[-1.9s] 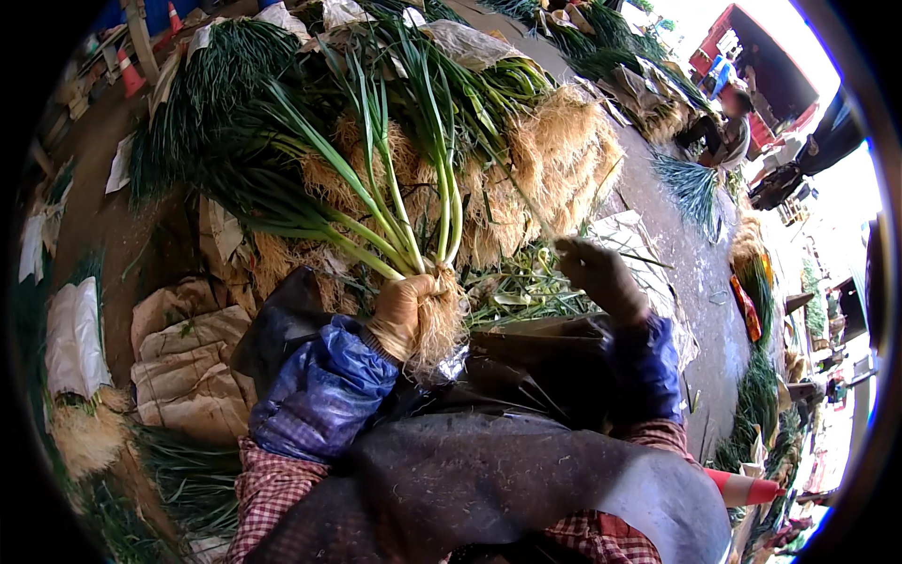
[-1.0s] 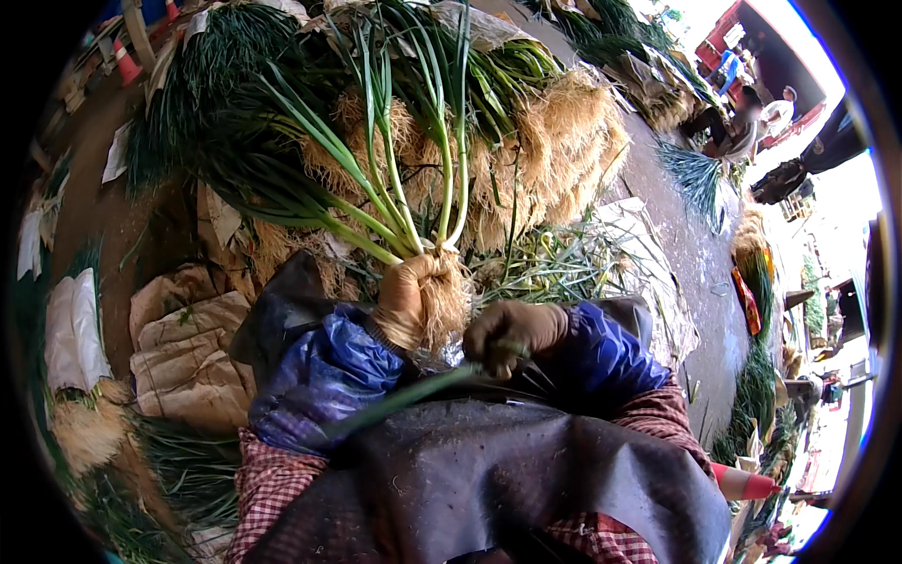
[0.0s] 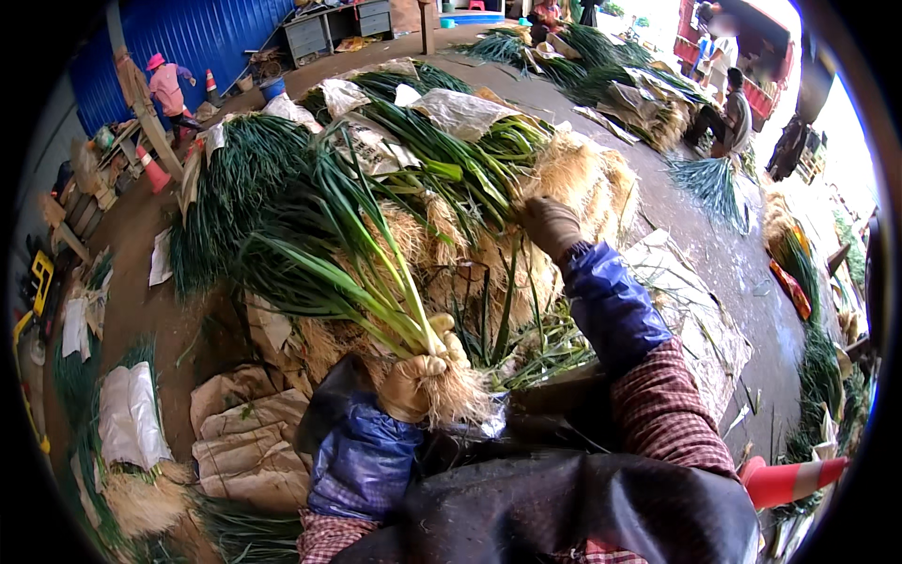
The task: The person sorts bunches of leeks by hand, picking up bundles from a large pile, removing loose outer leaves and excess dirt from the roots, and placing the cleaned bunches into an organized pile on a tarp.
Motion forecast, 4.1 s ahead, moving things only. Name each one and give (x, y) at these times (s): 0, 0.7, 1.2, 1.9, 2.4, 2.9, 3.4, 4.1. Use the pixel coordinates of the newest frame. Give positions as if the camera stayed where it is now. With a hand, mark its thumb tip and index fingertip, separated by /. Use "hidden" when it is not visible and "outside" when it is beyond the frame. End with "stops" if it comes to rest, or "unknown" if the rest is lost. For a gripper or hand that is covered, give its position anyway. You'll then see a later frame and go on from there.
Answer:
bunch of leeks: (369, 282) (384, 297) (386, 296) (394, 306) (402, 306) (394, 303) (358, 302) (351, 289)
few leeks with roots: (472, 176) (472, 224) (476, 226) (472, 218) (478, 233) (464, 269) hidden hidden
left hand: (439, 367)/(440, 341) (450, 358)/(455, 336) (459, 356)/(466, 338) (473, 370)/(478, 351) (487, 374)/(490, 354) (466, 354)/(466, 332) (424, 371)/(422, 327) (431, 379)/(446, 345)
right hand: (519, 210)/(531, 210) (490, 304)/(490, 308) (504, 275)/(500, 279) (485, 257)/(484, 265) (499, 279)/(496, 280) (575, 308)/(564, 304) (549, 242)/(566, 206) (523, 222)/(518, 226)

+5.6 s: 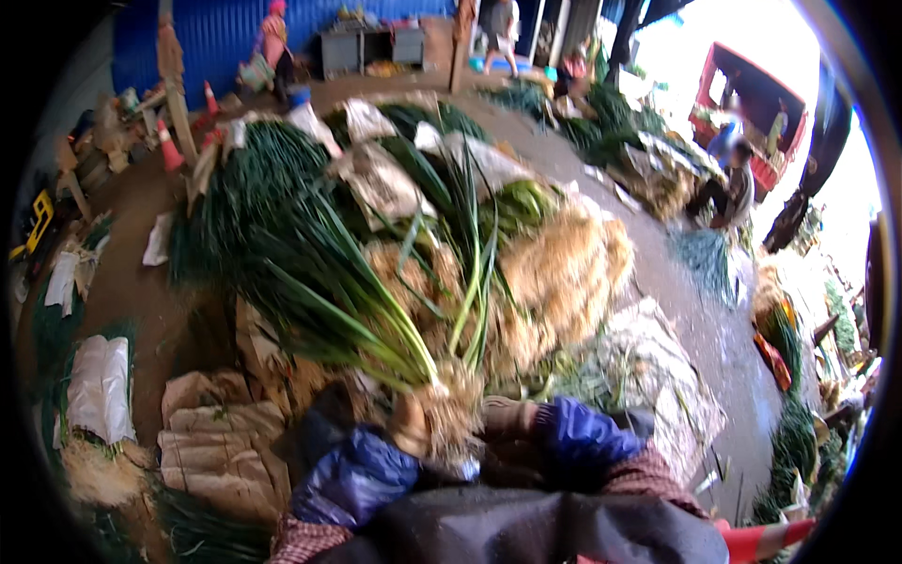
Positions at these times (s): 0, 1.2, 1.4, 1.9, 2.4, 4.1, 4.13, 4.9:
bunch of leeks: (369, 321) (367, 332) (356, 329) (389, 346) (392, 347) (365, 343) (370, 333) (371, 353)
few leeks with roots: (472, 282) (477, 278) (474, 293) (476, 313) (443, 310) hidden hidden hidden
few leeks with roots: hidden hidden hidden hidden hidden (479, 258) (481, 265) (455, 311)
left hand: (436, 383)/(455, 368) (460, 405)/(462, 387) (449, 400)/(459, 383) (442, 403)/(449, 379) (452, 417)/(467, 391) (394, 412)/(411, 374) (394, 411)/(411, 372) (420, 429)/(437, 397)
right hand: (466, 425)/(459, 419) (473, 357)/(468, 354) (496, 438)/(480, 435) (488, 374)/(474, 366) (475, 347)/(465, 332) (501, 317)/(493, 326) (491, 319)/(480, 336) (451, 396)/(442, 402)

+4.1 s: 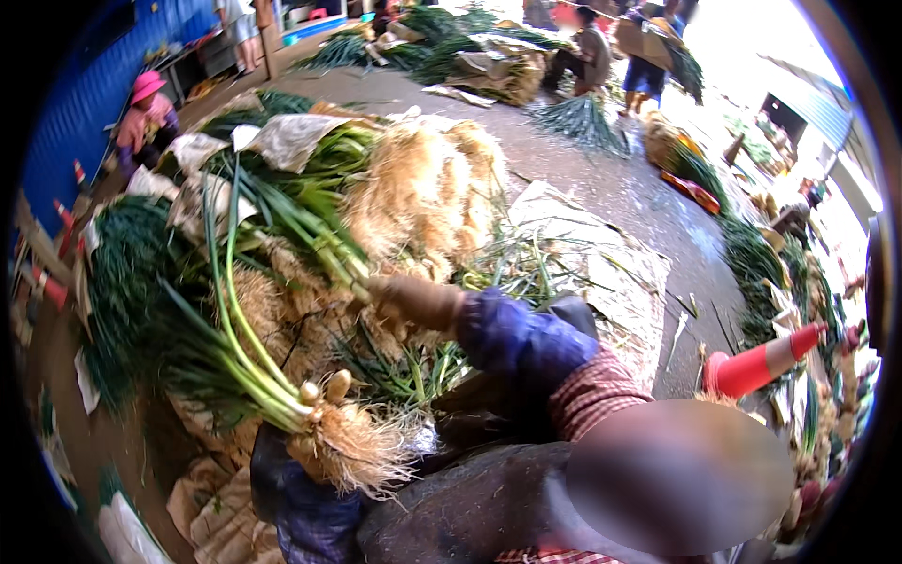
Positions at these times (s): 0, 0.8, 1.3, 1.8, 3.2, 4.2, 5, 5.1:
bunch of leeks: (247, 367) (262, 383) (268, 377) (278, 379) (270, 386) (286, 371) (266, 370) (257, 365)
few leeks with roots: (321, 240) (315, 299) (314, 288) (330, 291) (318, 294) (335, 282) (304, 266) (287, 259)
left hand: (308, 429)/(305, 382) (343, 433)/(345, 392) (353, 432)/(352, 395) (352, 417)/(356, 383) (353, 410)/(353, 383) (366, 403)/(365, 376) (389, 362)/(378, 341) (382, 353)/(371, 335)
right hand: (355, 288)/(359, 308) (354, 386)/(355, 392) (325, 269)/(324, 276) (390, 369)/(405, 364) (460, 400)/(454, 392) (421, 347)/(422, 333) (419, 307)/(407, 304) (424, 315)/(415, 310)

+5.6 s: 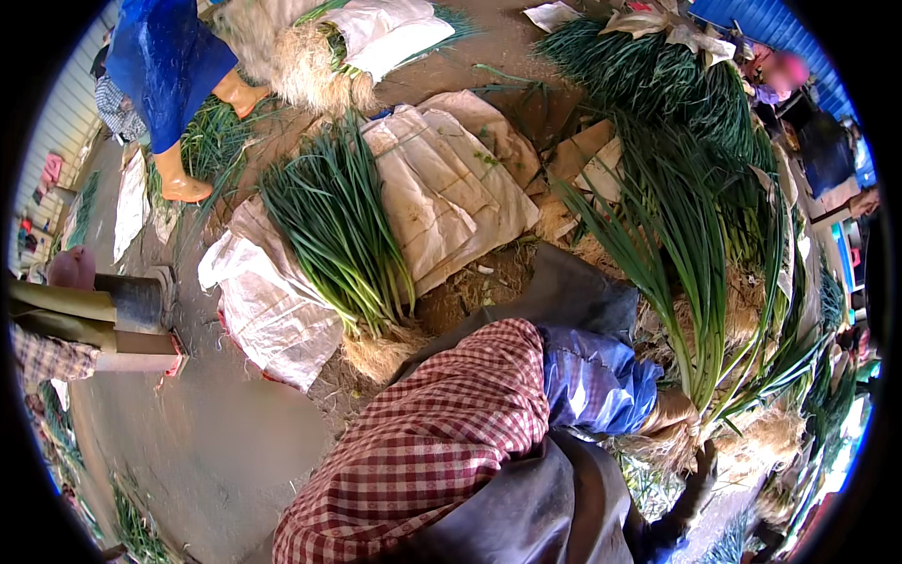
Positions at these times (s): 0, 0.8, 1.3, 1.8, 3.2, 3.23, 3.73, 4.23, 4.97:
bunch of leeks: (693, 303) (707, 345) (722, 367) (731, 356) (700, 317) (702, 315) (706, 313) (711, 305) (719, 353)
few leeks with roots: (772, 374) (754, 388) (760, 390) hidden hidden hidden hidden hidden hidden
white woven sack: (268, 307) (268, 307) (268, 307) (268, 307) (268, 307) (268, 307) (268, 307) (257, 286) hidden
left hand: (691, 429)/(696, 423) (680, 411)/(690, 414) (681, 425)/(692, 429) (677, 419)/(685, 425) (690, 440)/(683, 450) (691, 440)/(683, 450) (580, 296)/(594, 280) (286, 288)/(278, 287) (516, 313)/(516, 300)
right hand: (696, 474)/(701, 464) (694, 417)/(693, 396) (741, 444)/(744, 422) (715, 417)/(715, 391) (658, 440)/(684, 407) (658, 436)/(684, 404) (679, 412)/(702, 396) (681, 455)/(704, 437) (659, 434)/(711, 414)

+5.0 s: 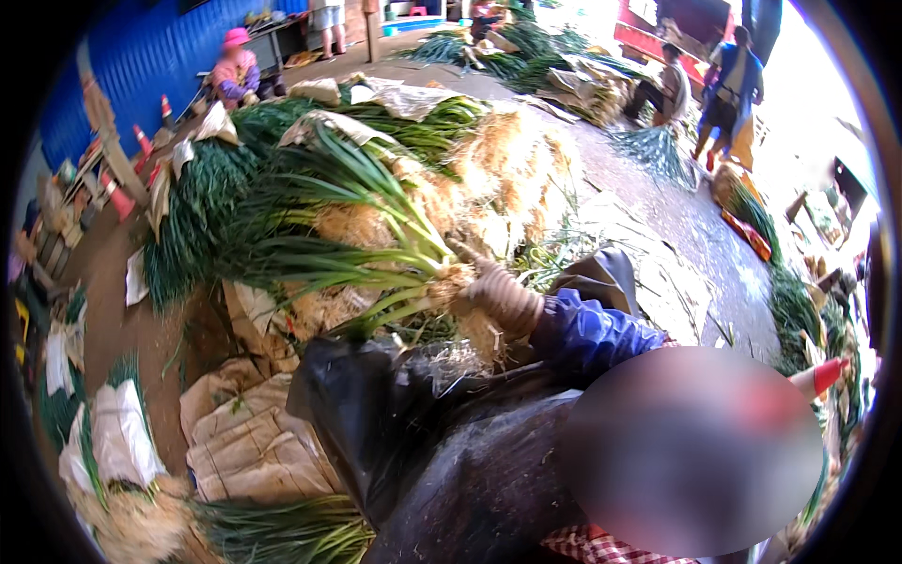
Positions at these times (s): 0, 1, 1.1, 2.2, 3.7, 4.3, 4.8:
bunch of leeks: (383, 243) (434, 209) (425, 195) (413, 207) (357, 368) (308, 360) (280, 308)
left hand: (356, 418)/(349, 413) (412, 186)/(430, 185) (406, 168)/(422, 167) (454, 304)/(467, 258) (276, 427)/(274, 408) (196, 398)/(201, 372) (150, 280)/(179, 223)
right hand: (455, 302)/(446, 243) (524, 277)/(498, 221) (532, 266)/(509, 209) (548, 289)/(463, 257) (498, 254)/(480, 211) (568, 267)/(560, 268) (548, 242)/(531, 215)

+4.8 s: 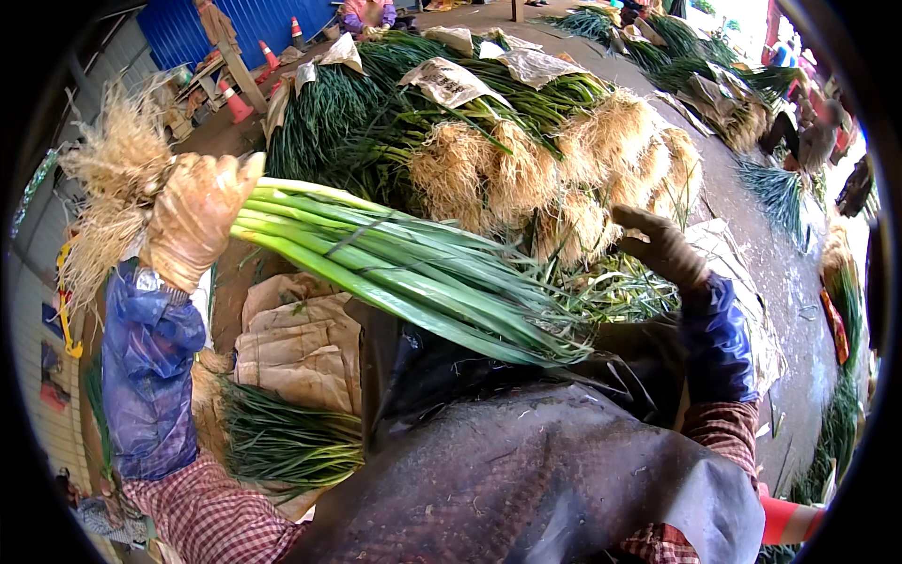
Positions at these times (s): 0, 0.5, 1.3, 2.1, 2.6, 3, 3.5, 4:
bunch of leeks: (331, 240) (347, 249) (381, 224) (320, 206) (221, 168) (121, 337) (288, 440) (300, 444)
left hand: (220, 195)/(253, 152) (281, 159)/(316, 122) (275, 143)/(309, 106) (197, 152)/(226, 105) (124, 244)/(137, 214) (136, 370)/(134, 362) (332, 423)/(335, 422) (324, 471)/(311, 471)
right hand: (624, 249)/(615, 216) (483, 273)/(482, 271) (514, 283)/(504, 238) (498, 316)/(474, 276) (644, 286)/(641, 286) (658, 299)/(656, 299) (636, 291)/(633, 287) (616, 290)/(615, 286)

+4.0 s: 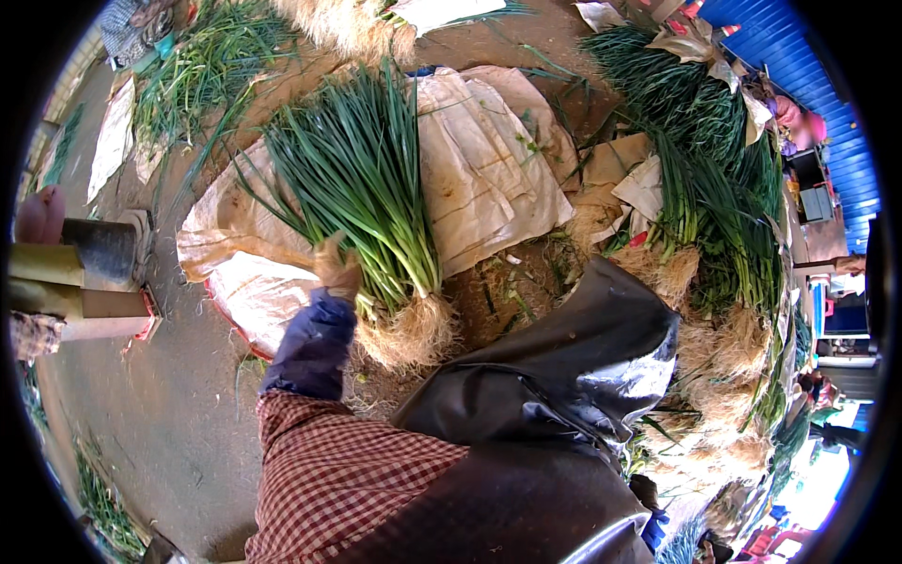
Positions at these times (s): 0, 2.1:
left hand: (352, 251)/(342, 234) (409, 347)/(416, 341)

